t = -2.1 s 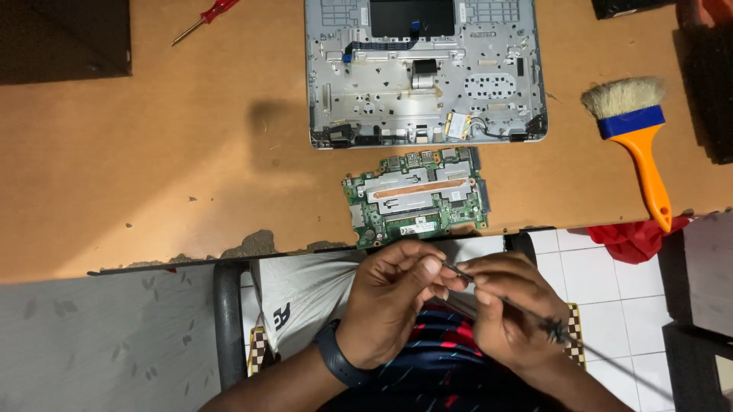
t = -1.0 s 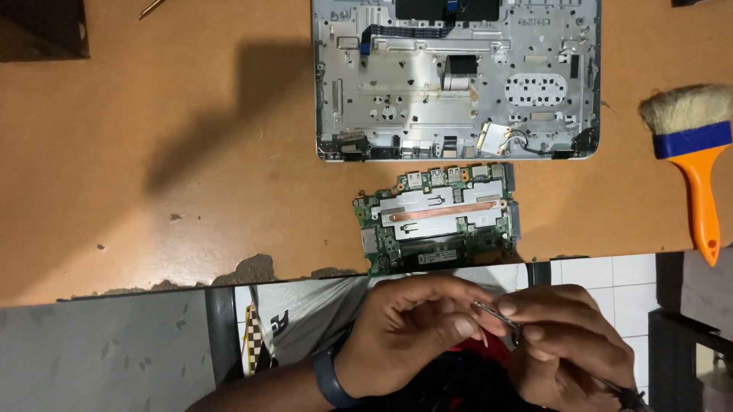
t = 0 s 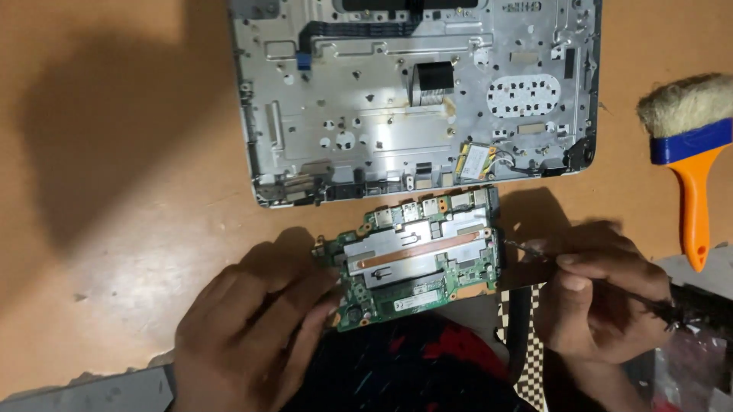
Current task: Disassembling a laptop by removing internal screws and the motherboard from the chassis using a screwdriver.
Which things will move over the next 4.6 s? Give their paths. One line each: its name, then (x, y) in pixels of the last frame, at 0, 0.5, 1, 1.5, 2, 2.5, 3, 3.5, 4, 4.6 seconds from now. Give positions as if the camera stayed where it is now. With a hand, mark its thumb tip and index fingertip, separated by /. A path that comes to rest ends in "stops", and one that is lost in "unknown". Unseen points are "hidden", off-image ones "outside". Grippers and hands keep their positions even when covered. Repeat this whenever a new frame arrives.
long red-handled screwdriver: (681, 316) (646, 313) (671, 305) (697, 299) (689, 294) (681, 296) (662, 282) (655, 313) (514, 246) (502, 268)
green laptop motherboard: (412, 256) (410, 263) (414, 257) (417, 257) (415, 254) (413, 256) (415, 259) (415, 261) (379, 275) (382, 274)
left hand: (336, 301)/(329, 273) (350, 308)/(336, 260) (338, 291)/(335, 238) (341, 277)/(339, 246) (341, 287)/(342, 255) (337, 290)/(336, 252) (302, 282)/(317, 256) (298, 279)/(310, 257) (280, 292)/(295, 270) (296, 279)/(306, 264)
right hand: (572, 269)/(574, 267) (545, 258)/(541, 266) (554, 264)/(552, 255) (551, 258)/(545, 258) (551, 255)/(546, 252) (555, 256)/(551, 254) (561, 257)/(559, 249) (499, 289)/(496, 274) (372, 264)/(365, 254) (355, 283)/(353, 273)

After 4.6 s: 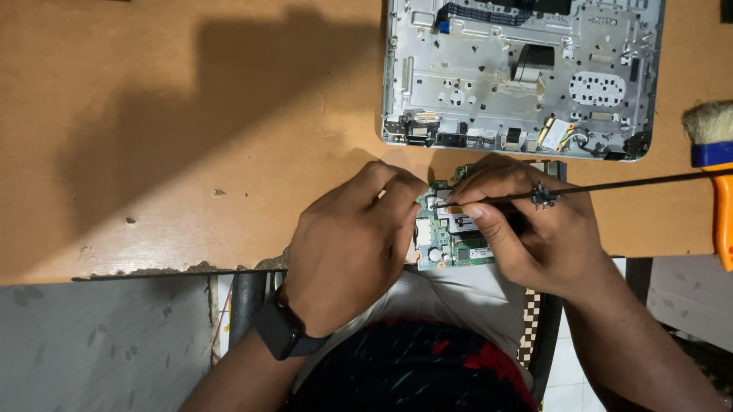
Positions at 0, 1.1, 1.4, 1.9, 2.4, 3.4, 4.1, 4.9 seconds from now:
long red-handled screwdriver: (607, 185) (606, 166) (659, 201) (587, 180) (528, 167) (546, 161) (527, 131) outside
green laptop motherboard: (464, 223) (466, 248) (469, 252) (468, 257) (463, 259) (461, 256) (468, 263) (499, 266)
left hand: (408, 204)/(420, 191) (433, 216)/(435, 215) (441, 218)/(446, 213) (460, 225)/(431, 217) (449, 220)/(437, 218) (443, 215)/(442, 220) (451, 210)/(448, 217) (433, 243)/(441, 204)
right hand: (467, 204)/(460, 201) (439, 214)/(461, 208) (465, 224)/(464, 211) (438, 218)/(443, 216) (429, 221)/(467, 226) (457, 211)/(468, 217) (449, 203)/(467, 201) (567, 200)/(606, 202)

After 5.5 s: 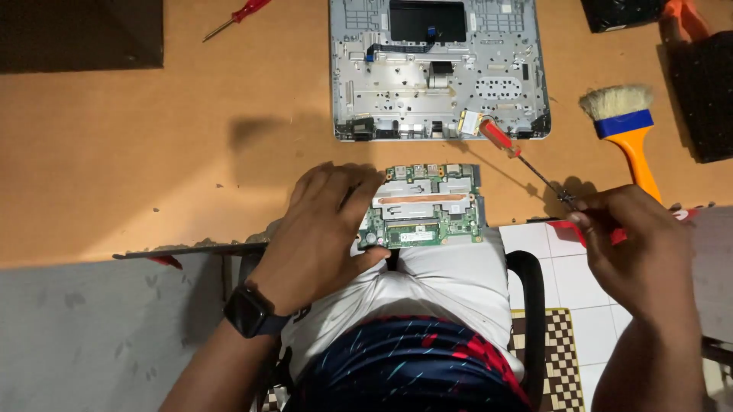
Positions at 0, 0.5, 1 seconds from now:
long red-handled screwdriver: (525, 162) (506, 179) (484, 171)
green laptop motherboard: (420, 206) (416, 210) (372, 221)
left hand: (384, 257)/(383, 178) (378, 259)/(374, 181) (338, 271)/(318, 208)
right hand: (577, 214)/(583, 208) (578, 211)/(577, 210) (556, 191)/(553, 186)

